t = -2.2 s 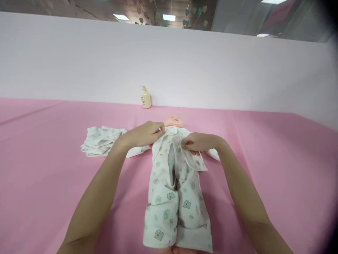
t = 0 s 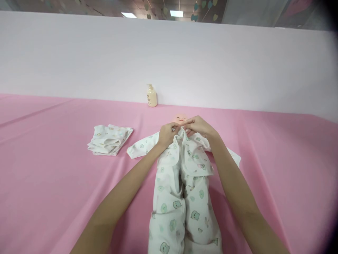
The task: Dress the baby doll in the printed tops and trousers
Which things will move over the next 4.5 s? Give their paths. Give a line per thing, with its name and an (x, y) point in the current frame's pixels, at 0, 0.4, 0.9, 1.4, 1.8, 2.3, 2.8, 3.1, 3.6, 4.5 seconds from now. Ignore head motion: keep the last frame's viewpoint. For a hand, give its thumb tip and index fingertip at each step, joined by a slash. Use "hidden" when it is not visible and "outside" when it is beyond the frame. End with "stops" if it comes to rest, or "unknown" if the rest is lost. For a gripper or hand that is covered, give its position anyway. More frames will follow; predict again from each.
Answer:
left hand: (179, 127)/(181, 127) (178, 129)/(181, 127) (178, 129)/(180, 128) (178, 129)/(180, 128) (177, 127)/(179, 126) (181, 127)/(179, 125) (177, 131)/(179, 129) (179, 137)/(183, 140) (182, 136)/(184, 137) (179, 137)/(179, 127)
right hand: (184, 129)/(180, 129) (183, 130)/(180, 128) (186, 129)/(182, 125) (185, 129)/(179, 124) (184, 130)/(180, 123) (183, 130)/(179, 123) (184, 125)/(185, 124) (187, 142)/(194, 142) (187, 138)/(186, 140) (186, 139)/(183, 140)

